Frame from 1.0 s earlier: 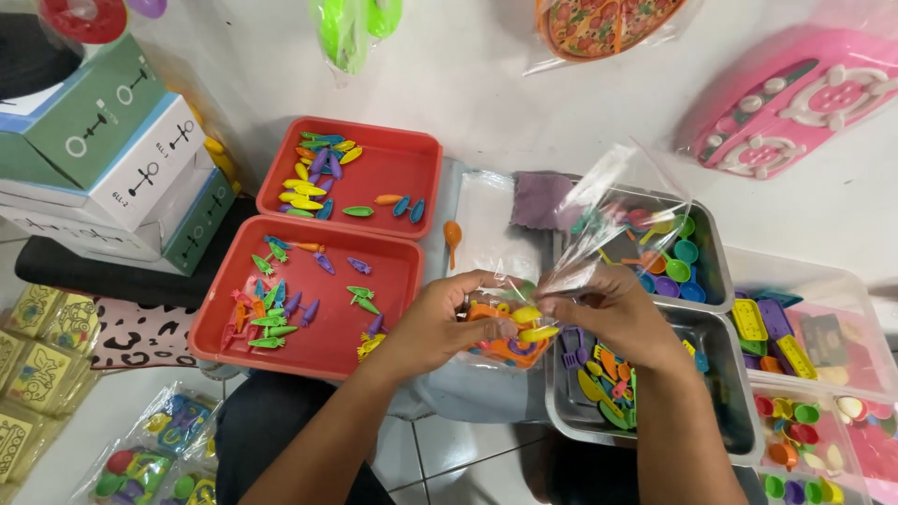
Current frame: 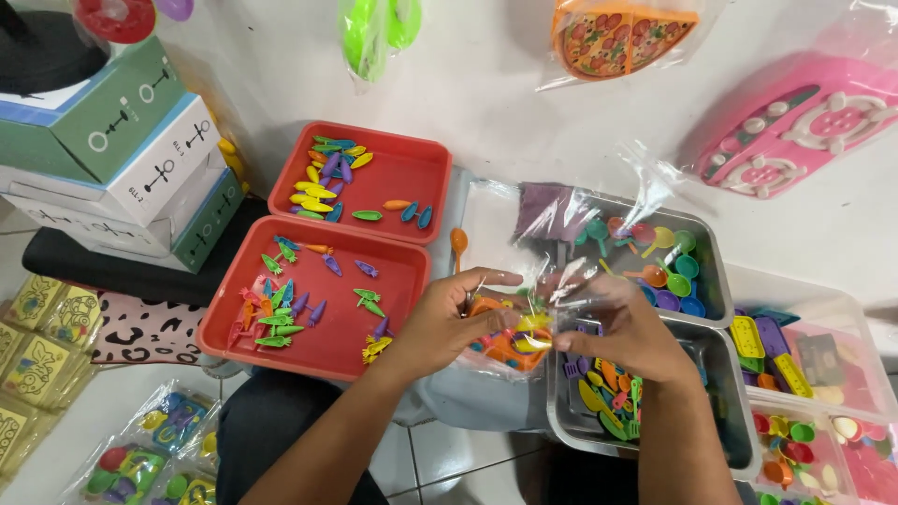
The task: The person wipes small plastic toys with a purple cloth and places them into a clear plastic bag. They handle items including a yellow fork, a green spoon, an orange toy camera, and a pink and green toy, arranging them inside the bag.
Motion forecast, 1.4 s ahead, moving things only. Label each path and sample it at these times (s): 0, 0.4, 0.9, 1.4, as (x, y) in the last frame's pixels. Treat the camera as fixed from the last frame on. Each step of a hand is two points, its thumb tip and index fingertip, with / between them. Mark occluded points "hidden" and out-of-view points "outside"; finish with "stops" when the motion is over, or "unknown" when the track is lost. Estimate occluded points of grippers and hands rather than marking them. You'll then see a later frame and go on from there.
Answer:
clear plastic bag of colorful toys: (516, 328) (511, 307) stops
right hand: (555, 339)/(548, 293) (559, 323)/(542, 283) (556, 309)/(542, 276) (545, 292)/(537, 282)

